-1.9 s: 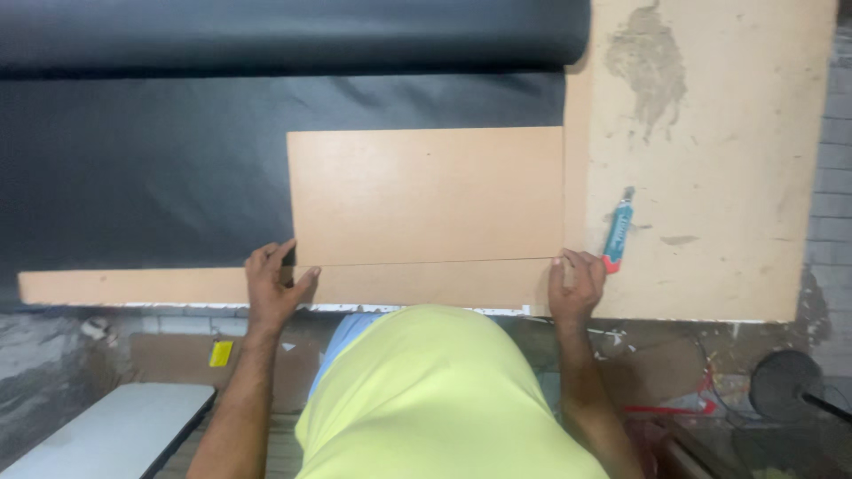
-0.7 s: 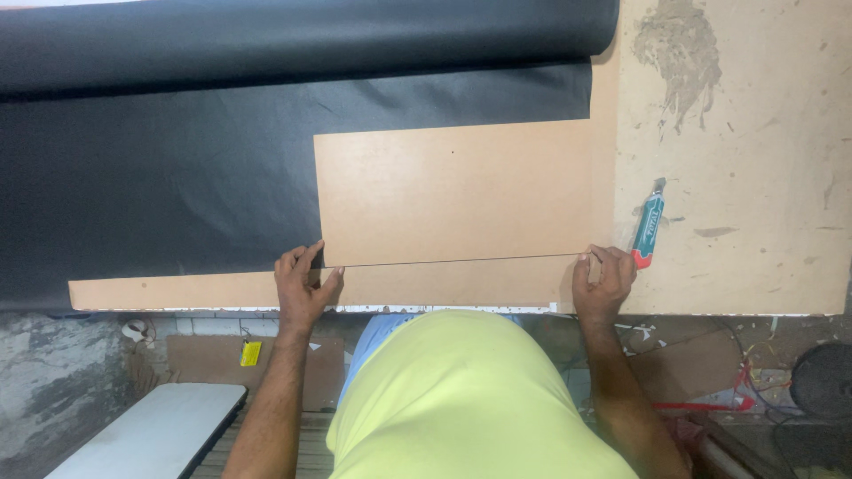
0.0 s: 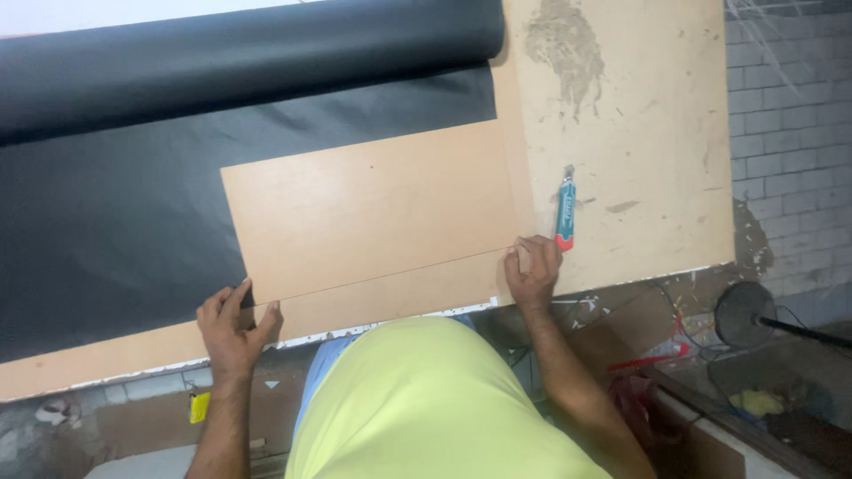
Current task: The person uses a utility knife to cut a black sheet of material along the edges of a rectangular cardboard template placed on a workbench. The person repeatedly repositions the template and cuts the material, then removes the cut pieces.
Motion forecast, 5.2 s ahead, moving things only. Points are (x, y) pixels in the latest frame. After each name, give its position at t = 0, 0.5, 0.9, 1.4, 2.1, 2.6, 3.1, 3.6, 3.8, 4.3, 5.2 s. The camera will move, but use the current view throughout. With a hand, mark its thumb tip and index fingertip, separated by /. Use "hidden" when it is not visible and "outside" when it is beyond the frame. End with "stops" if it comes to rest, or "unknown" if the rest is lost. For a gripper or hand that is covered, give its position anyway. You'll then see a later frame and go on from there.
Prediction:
rectangular cardboard template: (375, 209) (365, 208) (370, 209) (430, 224) stops
teal and red utility knife: (566, 210) (566, 210) (566, 210) (568, 217) (334, 149) (325, 159) (349, 154) (511, 129) (579, 118) (608, 104) (484, 284)
left hand: (277, 309)/(248, 285) (279, 311)/(248, 290) (277, 306)/(250, 283) (327, 246)/(274, 227) (381, 231)/(332, 194) (376, 234)/(343, 194) (378, 224)/(346, 186) (404, 216)/(341, 182) (407, 215)/(340, 182) (404, 213)/(336, 177) (320, 229)/(349, 186)
right hand: (514, 250)/(522, 240) (517, 247)/(524, 236) (521, 251)/(527, 242) (559, 225)/(573, 201) (342, 156)/(322, 136) (329, 165)/(312, 157) (353, 158)/(331, 150) (509, 132)/(483, 127) (576, 116)/(546, 113) (605, 111)/(583, 92) (473, 290)/(477, 270)

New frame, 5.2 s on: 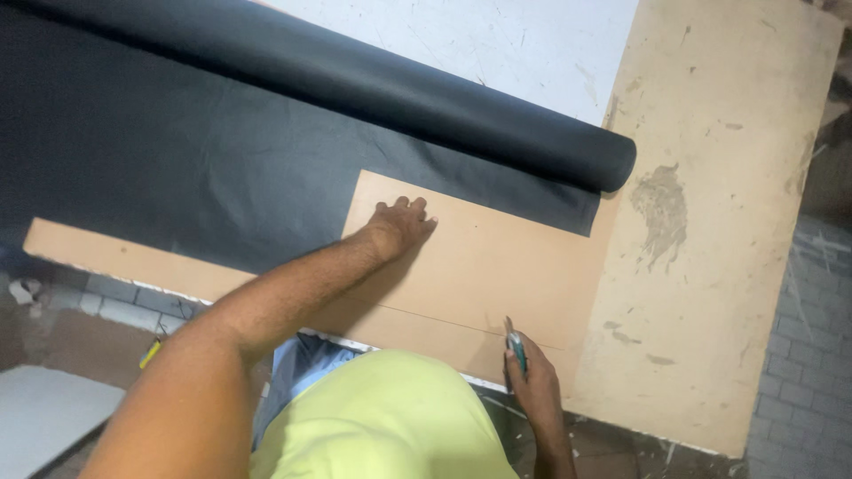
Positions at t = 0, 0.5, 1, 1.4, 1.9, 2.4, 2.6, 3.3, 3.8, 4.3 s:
teal and red utility knife: (516, 349) (295, 209) (303, 189) (307, 186) (293, 206) (272, 327) (274, 330) (556, 312) (601, 287) (601, 287)
left hand: (396, 246)/(434, 219) (367, 239)/(401, 206) (349, 246)/(401, 214) (337, 234)/(400, 216) (337, 227)/(392, 216) (336, 229)/(386, 204) (339, 225)/(387, 198) (333, 279)/(340, 245) (334, 278)/(336, 245) (330, 280)/(333, 248)
right hand: (511, 352)/(516, 335) (287, 229)/(303, 205) (303, 200)/(323, 178) (306, 197)/(328, 176) (293, 218)/(315, 200) (269, 332)/(292, 302) (267, 333)/(290, 302) (539, 317)/(568, 309) (554, 289)/(567, 293) (619, 315)/(618, 323)

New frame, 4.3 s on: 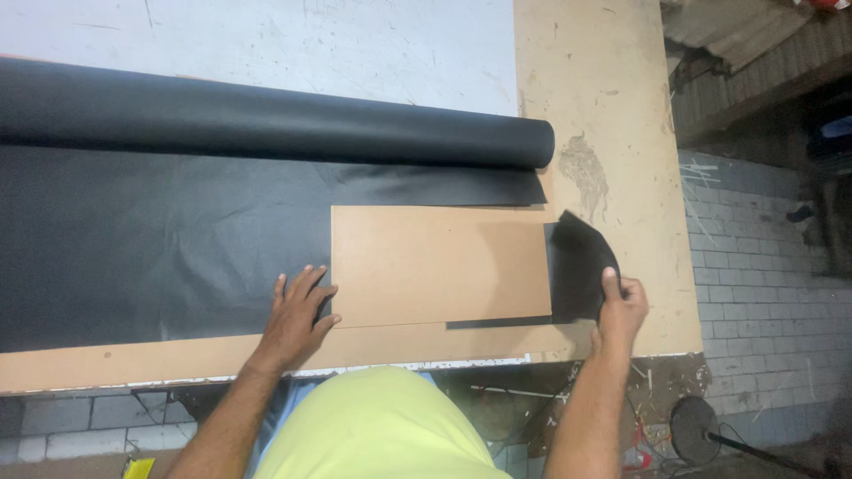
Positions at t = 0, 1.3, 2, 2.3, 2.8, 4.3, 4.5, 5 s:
black rectangular piece of material: (580, 270) (255, 290) outside outside outside outside outside hidden
left hand: (339, 320)/(333, 291) (112, 273)/(106, 239) outside outside outside outside outside outside
right hand: (606, 270)/(609, 279) (344, 333)/(344, 338) (34, 274)/(75, 233) outside outside outside outside unknown

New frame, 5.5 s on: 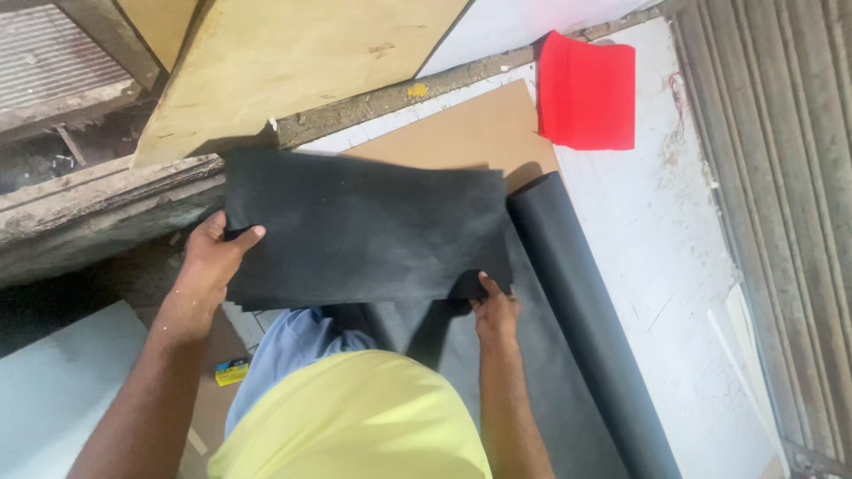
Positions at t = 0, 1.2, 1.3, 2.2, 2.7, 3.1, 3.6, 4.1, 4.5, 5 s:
black rectangular piece of material: (366, 233) (402, 150) (407, 154) (398, 167) (443, 149) (428, 151) (478, 164) hidden hidden hidden
stack of black rectangular pieces: (366, 239) (403, 153) (407, 157) (397, 169) (443, 149) (428, 151) (478, 164) hidden hidden hidden
left hand: (262, 228)/(255, 211) (273, 170)/(270, 143) (268, 165)/(256, 144) (268, 181)/(269, 163) (347, 213)/(339, 197) (344, 205)/(333, 190) (428, 253)/(427, 219) (565, 445)/(581, 419) outside/(582, 448) outside/(592, 466)
right hand: (486, 273)/(494, 264) (499, 226)/(503, 219) (507, 234)/(511, 225) (530, 228)/(542, 223) (570, 125)/(601, 92) (488, 325)/(499, 307) outside outside outside outside

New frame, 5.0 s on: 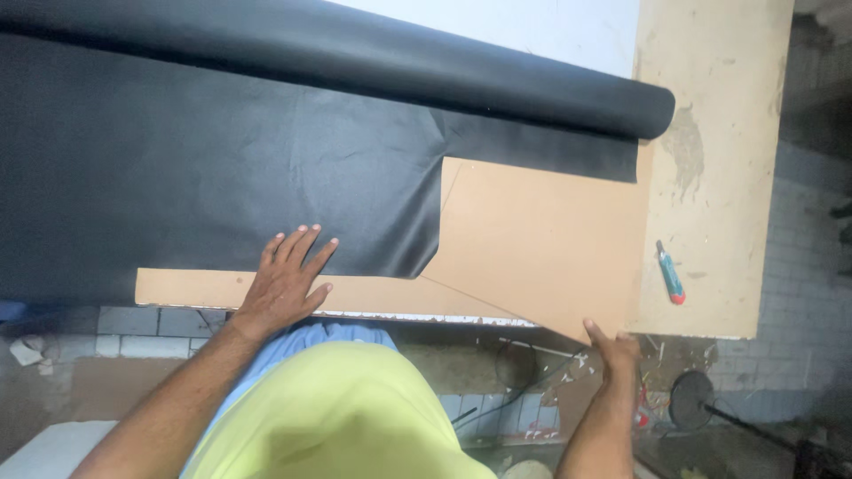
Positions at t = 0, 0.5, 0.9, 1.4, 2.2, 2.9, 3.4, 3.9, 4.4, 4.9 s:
rectangular cardboard template: (539, 253) (657, 315) (336, 204) (240, 197) (258, 196) (256, 195) (250, 194) (254, 191) (251, 193) (263, 194)
left hand: (332, 286)/(335, 241) (362, 324)/(373, 286) (146, 222)/(165, 198) (132, 277)/(68, 228) (108, 289)/(87, 246) (104, 287)/(86, 251) (100, 279)/(79, 241) (113, 272)/(95, 239) (106, 271)/(87, 240) (104, 264)/(73, 215)
right hand: (585, 319)/(615, 329) (809, 422)/(798, 401) (509, 270)/(508, 253) (384, 264)/(400, 244) (405, 263)/(411, 255) (404, 264)/(410, 255) (399, 263)/(406, 254) (401, 267)/(407, 259) (398, 270)/(402, 263) (389, 281)/(396, 272)

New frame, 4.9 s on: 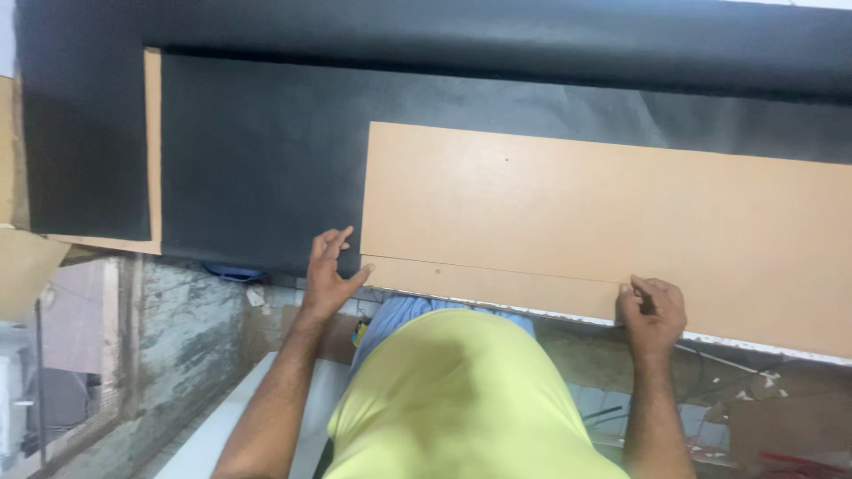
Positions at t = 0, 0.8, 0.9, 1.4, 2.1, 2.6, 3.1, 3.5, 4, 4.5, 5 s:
rectangular cardboard template: (499, 201) (488, 200) (488, 198) (488, 197) (443, 252) stops
teal and red utility knife: outside outside outside outside outside outside (436, 186) (309, 182) (312, 181) (380, 198) (573, 203)
left hand: (371, 269)/(350, 229) (362, 261)/(351, 240) (362, 263)/(350, 241) (368, 268)/(355, 249) (390, 284)/(358, 275) (461, 226)/(399, 199) (426, 242)/(381, 201) (422, 240)/(388, 204) (419, 240)/(386, 203) (407, 223)/(370, 205) (406, 234)/(358, 193)
right hand: (622, 287)/(632, 277) (613, 280)/(621, 271) (613, 277)/(622, 268) (632, 256)/(637, 252) outside outside (489, 179)/(482, 161) (369, 165)/(357, 151) (373, 169)/(359, 157) (447, 186)/(429, 176) (613, 204)/(585, 191)

